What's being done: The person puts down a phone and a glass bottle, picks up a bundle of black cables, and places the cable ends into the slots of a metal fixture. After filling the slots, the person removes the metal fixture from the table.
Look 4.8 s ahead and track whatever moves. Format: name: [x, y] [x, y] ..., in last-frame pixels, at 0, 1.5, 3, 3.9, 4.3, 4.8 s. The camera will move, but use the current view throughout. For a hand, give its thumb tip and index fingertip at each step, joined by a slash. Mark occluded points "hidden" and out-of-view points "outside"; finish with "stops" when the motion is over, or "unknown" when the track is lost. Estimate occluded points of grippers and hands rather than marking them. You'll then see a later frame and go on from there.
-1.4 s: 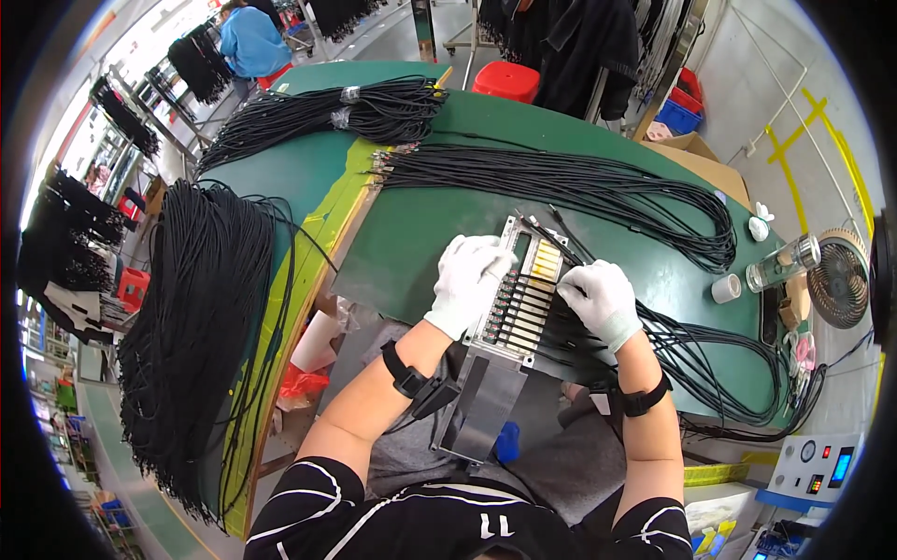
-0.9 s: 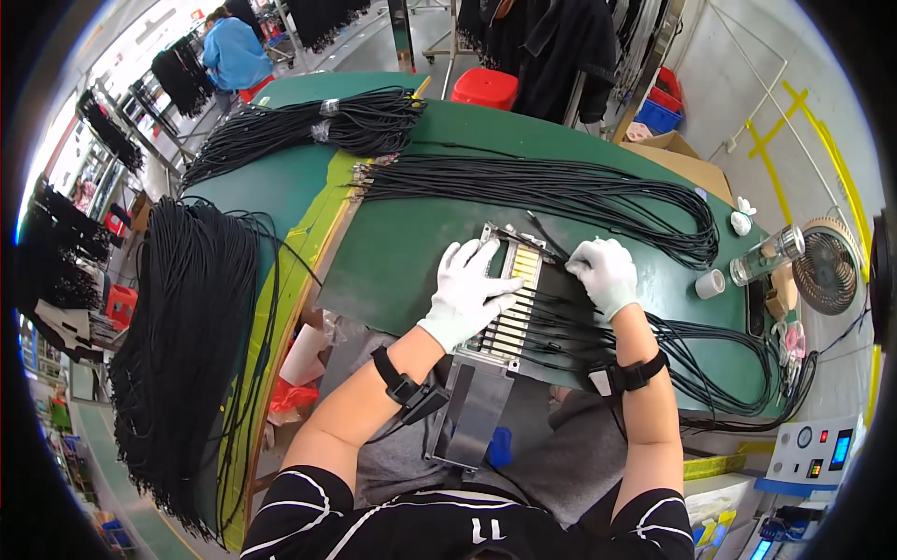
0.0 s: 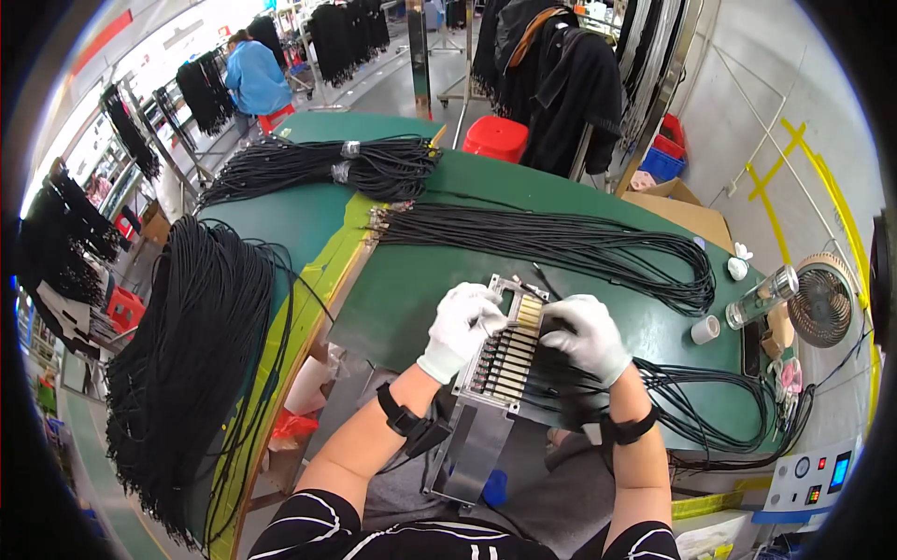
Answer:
left hand: [497, 316]/[491, 311] [516, 339]/[521, 318] [499, 308]/[490, 306] [489, 301]/[490, 296] [515, 335]/[518, 315] [527, 323]/[526, 310]
right hand: [544, 334]/[550, 322] [561, 314]/[571, 310] [531, 327]/[535, 315] [551, 319]/[554, 314] [564, 313]/[571, 307] [560, 315]/[565, 312]

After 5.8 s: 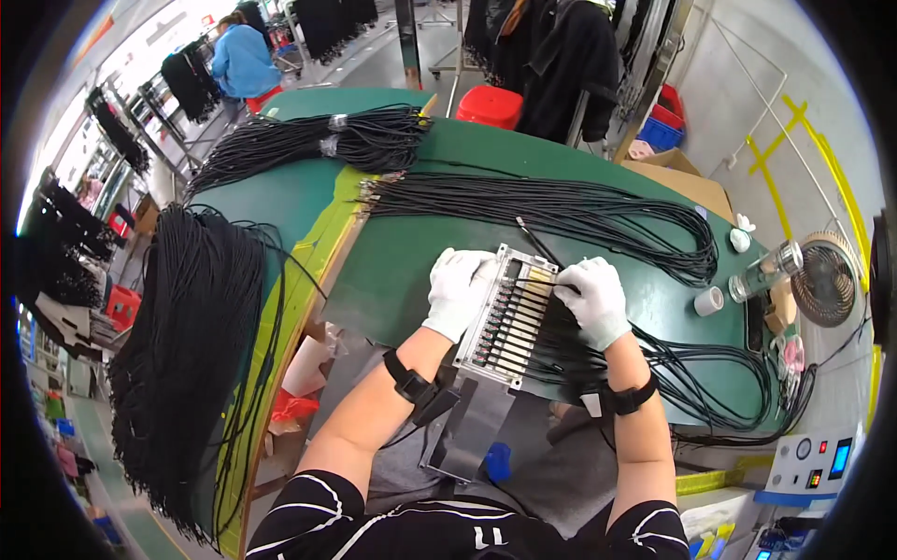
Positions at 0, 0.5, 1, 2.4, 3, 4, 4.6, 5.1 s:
slotted metal fixture with hinged lid: [507, 325] [517, 324] [519, 338] [535, 333] [528, 341] [524, 336] [521, 321] [522, 321]
bundle of black cables: [670, 364] [673, 368] [597, 362] hidden hidden hidden hidden hidden
left hand: [493, 265]/[493, 260] [500, 268]/[499, 265] [527, 274]/[523, 268] [535, 258]/[523, 259] [541, 268]/[526, 265] [548, 277]/[533, 274] [539, 263]/[518, 262] [536, 263]/[516, 261]
right hand: [561, 289]/[565, 284] [564, 290]/[568, 286] [576, 293]/[579, 288] [590, 285]/[587, 277] [550, 275]/[554, 259] [553, 278]/[556, 268] [579, 278]/[582, 266] [579, 278]/[575, 265]

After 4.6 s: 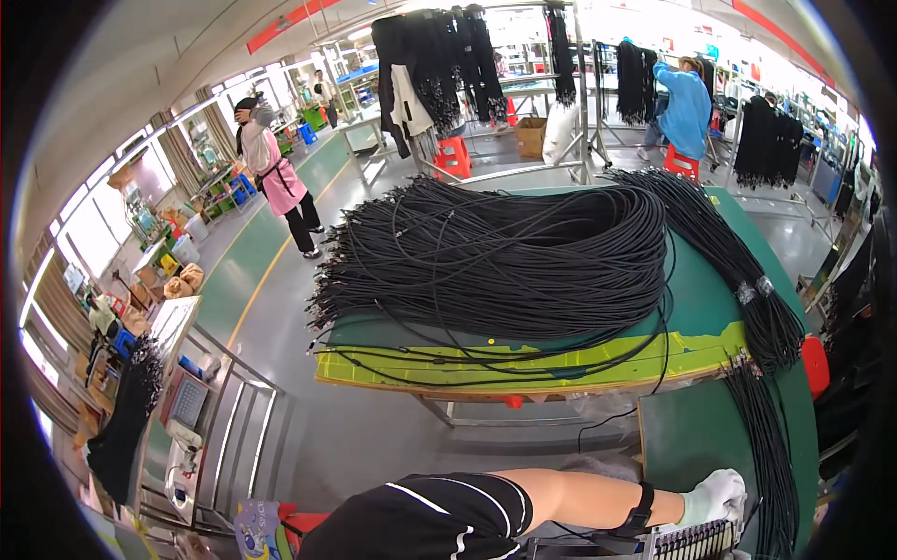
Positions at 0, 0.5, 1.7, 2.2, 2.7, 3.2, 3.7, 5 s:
slotted metal fixture with hinged lid: [690, 542] [690, 542] [676, 535] [674, 532] [681, 553] [683, 550] [684, 547] [672, 538]
left hand: [730, 520]/[727, 506] [729, 518]/[727, 504] [722, 504]/[731, 498] [711, 529]/[723, 522] [744, 510]/[739, 501] [745, 503]/[738, 496] [745, 497]/[739, 492] [729, 492]/[731, 488]

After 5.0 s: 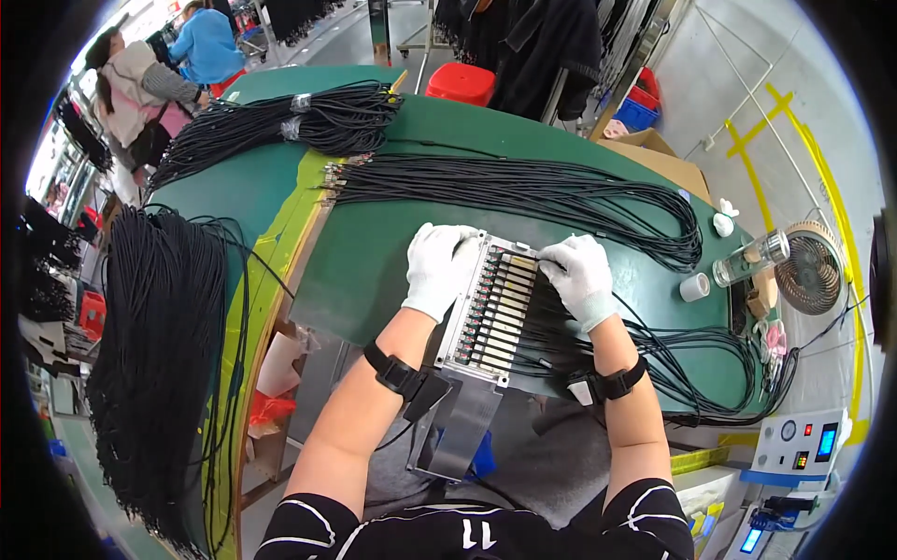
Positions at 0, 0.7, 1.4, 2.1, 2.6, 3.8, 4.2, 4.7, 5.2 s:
slotted metal fixture with hinged lid: [491, 316] [501, 314] [484, 310] [491, 310] [491, 310] [491, 310] [491, 310] [533, 305] hidden
bundle of black cables: [662, 353] [666, 360] [642, 352] [642, 352] [642, 352] [642, 352] [642, 352] [736, 383] [726, 469]
slotted metal fixture with hinged lid: hidden hidden hidden hidden [683, 532] [691, 445] [526, 348] [499, 352] [523, 284]
bundle of black cables: hidden hidden hidden hidden hidden hidden [562, 461] [546, 452] [562, 422]
left hand: [473, 241]/[472, 236] [486, 242]/[488, 234] [456, 232]/[464, 226] outside [541, 534]/[568, 529] [588, 470]/[603, 433] [492, 396]/[504, 369] [463, 383]/[475, 349] [495, 304]/[509, 276]
right hand: [545, 266]/[544, 258] [551, 280]/[535, 263] [489, 429]/[473, 415] [677, 433]/[683, 419] outside [738, 472]/[736, 456] [557, 271]/[566, 243] [525, 256]/[553, 249] unknown

